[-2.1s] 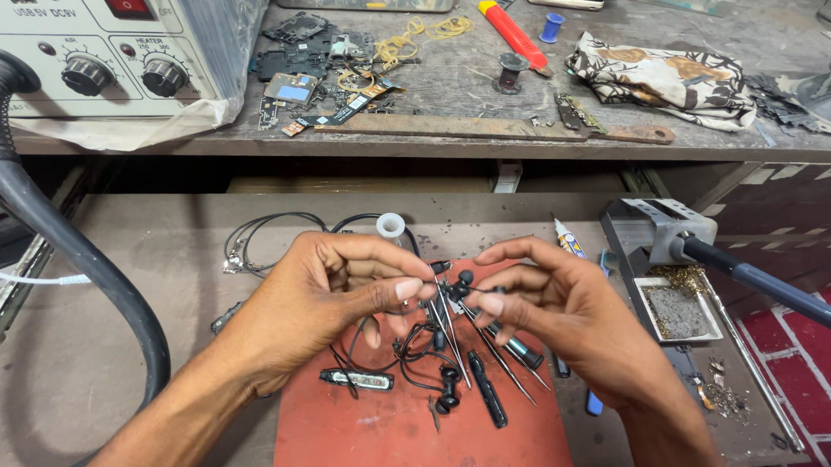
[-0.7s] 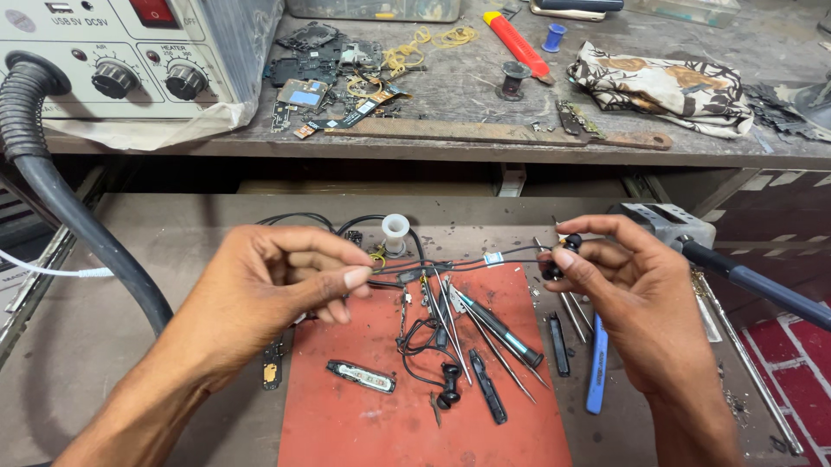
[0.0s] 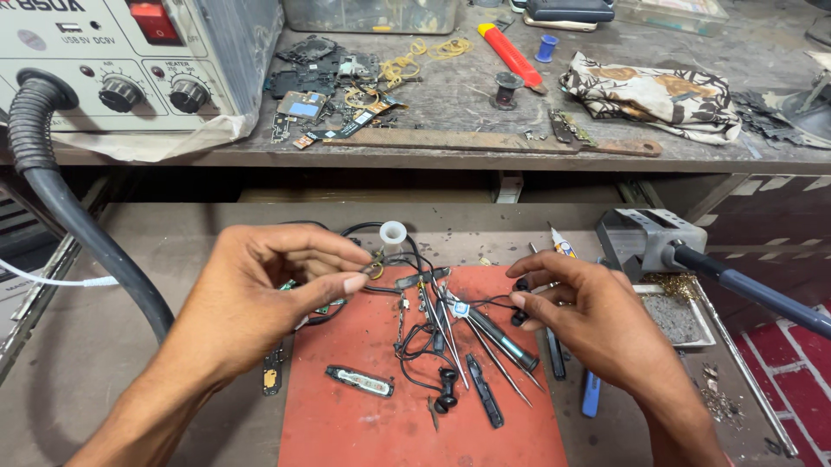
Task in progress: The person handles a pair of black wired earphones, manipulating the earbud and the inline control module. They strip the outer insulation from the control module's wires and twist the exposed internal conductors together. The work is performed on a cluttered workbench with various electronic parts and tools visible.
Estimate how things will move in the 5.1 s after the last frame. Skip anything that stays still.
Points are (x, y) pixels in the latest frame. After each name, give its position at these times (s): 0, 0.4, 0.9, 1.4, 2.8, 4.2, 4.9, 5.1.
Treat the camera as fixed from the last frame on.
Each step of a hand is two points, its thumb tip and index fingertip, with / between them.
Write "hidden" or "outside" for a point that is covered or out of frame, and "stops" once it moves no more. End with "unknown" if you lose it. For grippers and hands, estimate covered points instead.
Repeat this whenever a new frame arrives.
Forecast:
black wired earbuds: (500, 301) (484, 336) (460, 267) (452, 253) (526, 275) (437, 262) (439, 259) (443, 256)
left hand: (357, 285)/(364, 266) (389, 286)/(402, 266) (427, 269)/(430, 221) (391, 268)/(383, 204) (314, 317)/(328, 289) (426, 225)/(431, 214) (411, 222)/(417, 209) (410, 224)/(415, 218)
right hand: (512, 294)/(508, 273) (528, 275)/(525, 260) (451, 280)/(438, 271) (464, 264)/(452, 265) (575, 181)/(558, 181) (452, 250)/(443, 212) (441, 236)/(431, 230) (442, 229)/(432, 227)

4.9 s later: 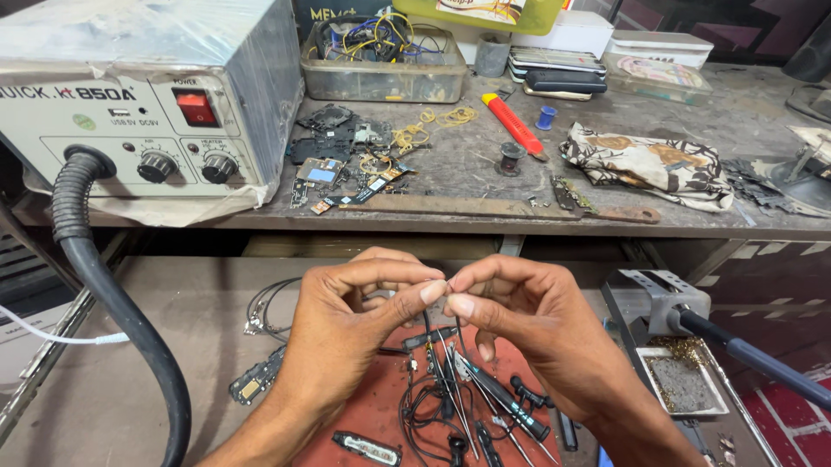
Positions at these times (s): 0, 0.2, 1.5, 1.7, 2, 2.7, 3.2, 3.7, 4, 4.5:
black wired earbuds: (458, 332) (462, 328) (489, 330) (485, 330) (489, 335) (462, 356) (459, 360) stops
black neckband cable with yellow-taped control module: hidden hidden (377, 279) (385, 278) (424, 293) (422, 296) (429, 294) stops
left hand: (433, 296)/(437, 281) (431, 298)/(434, 289) (450, 361)/(436, 298) (438, 350)/(427, 299) (433, 341)/(419, 295) (424, 335)/(409, 287) (424, 331)/(411, 285) (420, 331)/(407, 284) (418, 333)/(406, 286) (412, 331)/(406, 292)
right hand: (460, 309)/(450, 300) (461, 302)/(450, 298) (496, 276)/(484, 277) (497, 277)/(486, 277) (488, 289)/(480, 286) (457, 316)/(453, 310) (449, 335)/(450, 318) (443, 342)/(444, 326) (440, 341)/(441, 328) (447, 342)/(449, 324)

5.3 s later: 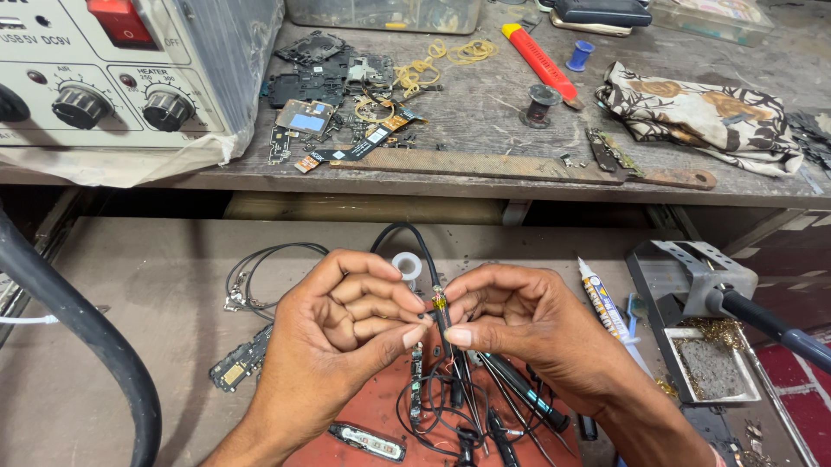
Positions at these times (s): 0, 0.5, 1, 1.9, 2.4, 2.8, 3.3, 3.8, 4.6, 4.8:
black wired earbuds: (467, 368) (470, 361) (470, 360) (469, 359) (469, 361) (471, 360) (469, 352) stops
left hand: (412, 335)/(398, 276) (394, 335)/(399, 305) (393, 347)/(395, 322) (386, 370)/(391, 338) (416, 263)/(447, 275) (430, 262)/(456, 268) (412, 274)/(451, 261) (441, 309)/(404, 259) (418, 302)/(395, 267) (439, 308)/(399, 271)
right hand: (458, 337)/(444, 303) (462, 330)/(450, 298) (463, 332)/(450, 294) (462, 332)/(452, 297) (463, 329)/(450, 295) (461, 325)/(446, 288) (457, 316)/(448, 287) (452, 312)/(441, 286) (456, 320)/(446, 295) (456, 321)/(444, 295)

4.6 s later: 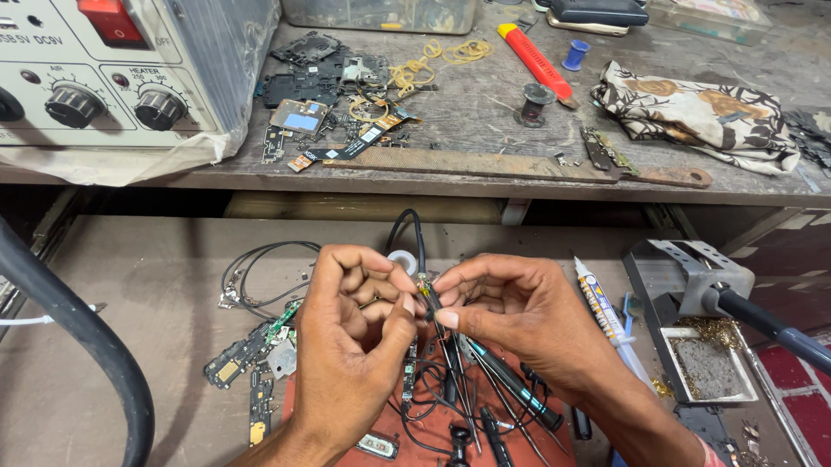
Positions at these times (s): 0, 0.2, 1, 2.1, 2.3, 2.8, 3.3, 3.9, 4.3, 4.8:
left hand: (411, 300)/(387, 266) (431, 306)/(391, 270) (417, 304)/(386, 271) (420, 313)/(385, 278) (420, 315)/(385, 280) (420, 313)/(385, 275) (419, 312)/(386, 275) (401, 294)/(400, 276) (429, 309)/(432, 295) (427, 307)/(427, 298)

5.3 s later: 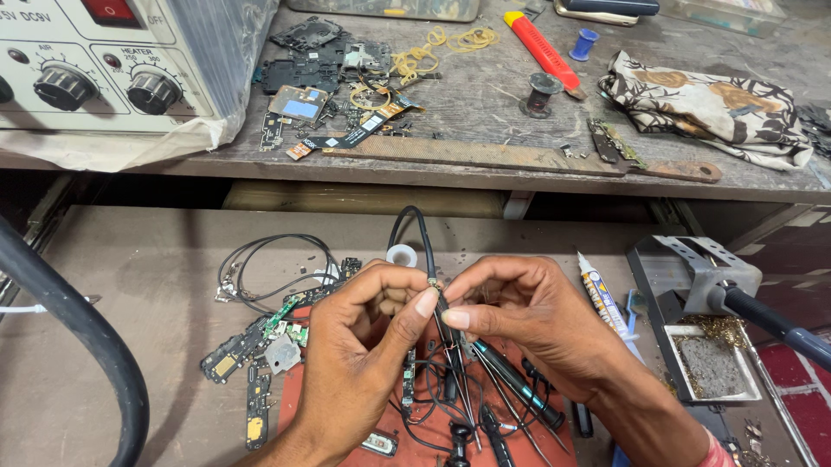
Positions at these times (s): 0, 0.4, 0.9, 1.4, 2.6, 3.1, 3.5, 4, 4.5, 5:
black wired earbuds: (461, 350) (460, 346) (463, 338) (461, 351) (453, 372) (457, 371) (455, 372) (457, 368) stops
black neckband cable with yellow-taped control module: (431, 275) (429, 273) (425, 274) (420, 278) (405, 264) (401, 270) (392, 266) (389, 266) (393, 267) (397, 273)
left hand: (429, 302)/(436, 294) (426, 299)/(435, 292) (425, 298)/(428, 293) (418, 294)/(424, 295) (406, 276)/(407, 280) (401, 278)/(402, 280) (390, 274)/(394, 276) (389, 270)/(391, 276) (393, 274)/(396, 274) (417, 293)/(411, 285)
right hand: (459, 319)/(450, 300) (463, 299)/(453, 297) (466, 277)/(470, 294) (452, 307)/(437, 299) (444, 344)/(431, 313) (442, 334)/(430, 307) (447, 336)/(429, 316) (484, 255)/(440, 296) (465, 279)/(447, 277) (452, 317)/(441, 301)

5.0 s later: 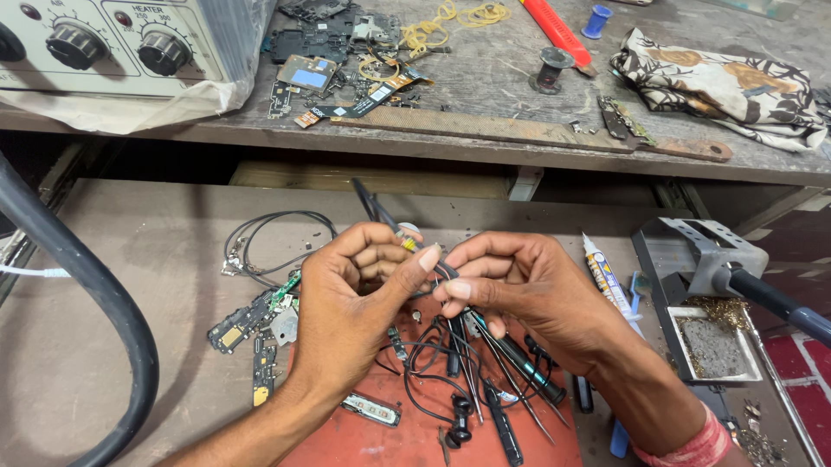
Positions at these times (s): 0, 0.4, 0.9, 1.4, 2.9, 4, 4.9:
black wired earbuds: (467, 335) (467, 334) (467, 325) (466, 326) (481, 339) (481, 338) (543, 354)
black neckband cable with yellow-taped control module: (405, 241) (396, 241) (391, 244) (398, 246) (385, 231) (387, 231) (399, 227)
left hand: (426, 260)/(419, 253) (418, 250)/(422, 243) (415, 248)/(417, 243) (435, 269)/(421, 248) (417, 250)/(414, 242) (419, 251)/(416, 239) (425, 245)/(428, 223)
right hand: (459, 286)/(448, 272) (465, 288)/(446, 269) (471, 276)/(453, 261) (457, 292)/(451, 263) (463, 306)/(474, 307) (463, 307)/(476, 301) (532, 211)/(537, 214)

